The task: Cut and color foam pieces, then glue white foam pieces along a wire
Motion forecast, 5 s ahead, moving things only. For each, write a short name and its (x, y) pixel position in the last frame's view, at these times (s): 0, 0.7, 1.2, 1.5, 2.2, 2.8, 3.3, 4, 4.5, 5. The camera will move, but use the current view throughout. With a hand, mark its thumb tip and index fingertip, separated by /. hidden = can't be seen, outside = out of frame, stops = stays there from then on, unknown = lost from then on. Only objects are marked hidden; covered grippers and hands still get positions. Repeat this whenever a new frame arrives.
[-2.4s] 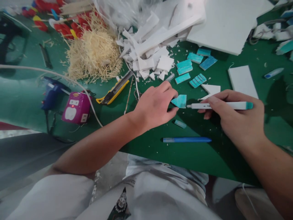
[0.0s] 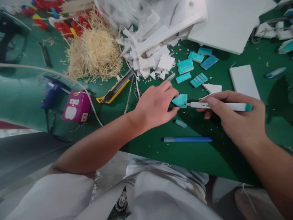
white marker with teal end: (219, 106) (216, 106) (217, 107) (216, 107) (225, 102) (222, 101) (222, 101) (222, 101) (222, 103) (222, 104)
right hand: (203, 99)/(202, 105) (200, 101)/(200, 107) (200, 99)/(201, 106) (200, 100)/(200, 104) (210, 94)/(207, 99) (208, 95)/(205, 99) (206, 94)/(205, 99) (206, 95)/(205, 98) (207, 96)/(205, 102) (207, 97)/(205, 104)

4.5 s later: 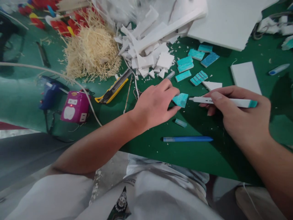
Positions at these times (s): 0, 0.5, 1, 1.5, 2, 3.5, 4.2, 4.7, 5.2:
left hand: (175, 105)/(175, 96) (175, 105)/(175, 96) (171, 103)/(180, 89) (179, 106)/(172, 93) (175, 104)/(174, 92) stops
right hand: (207, 95)/(205, 100) (207, 96)/(205, 103) (210, 94)/(205, 98) (212, 92)/(208, 97) (212, 93)/(206, 98) (206, 97)/(203, 104) (206, 97)/(204, 104) (202, 95)/(201, 98) (202, 97)/(201, 103)

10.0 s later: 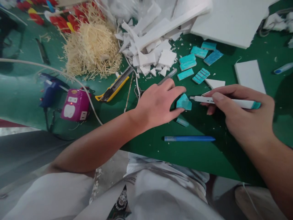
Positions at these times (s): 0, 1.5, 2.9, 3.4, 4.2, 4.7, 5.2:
white marker with teal end: (225, 101) (226, 106) (223, 104) (224, 105) (219, 101) stops
right hand: (209, 94)/(206, 100) (207, 97)/(205, 103) (206, 94)/(204, 103) (206, 96)/(203, 102) (202, 95)/(200, 97) (203, 95)/(201, 100) (204, 95)/(202, 101)

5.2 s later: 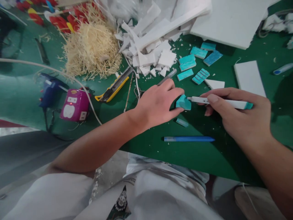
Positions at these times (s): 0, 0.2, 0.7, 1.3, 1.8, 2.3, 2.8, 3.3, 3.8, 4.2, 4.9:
right hand: (204, 95)/(202, 102) (206, 95)/(203, 102) (202, 95)/(200, 97) (202, 95)/(201, 101) (201, 94)/(199, 97) (201, 95)/(199, 97) (205, 95)/(203, 98) (208, 94)/(206, 98) (206, 94)/(205, 100) (204, 95)/(201, 96) (204, 94)/(206, 102)

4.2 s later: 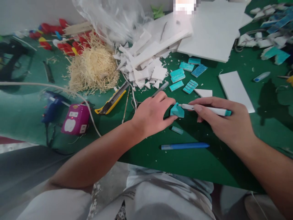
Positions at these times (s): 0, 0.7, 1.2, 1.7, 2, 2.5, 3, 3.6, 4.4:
left hand: (173, 115)/(172, 105) (172, 115)/(172, 105) (172, 116)/(171, 105) (169, 114)/(168, 110) (166, 113)/(168, 110) stops
right hand: (191, 106)/(189, 106) (191, 105)/(193, 112) (192, 104)/(191, 106) (191, 105)/(191, 108) (191, 106)/(192, 109) (190, 106)/(191, 109) (190, 108)/(190, 112) (189, 107)/(190, 108) (190, 108)/(188, 108)

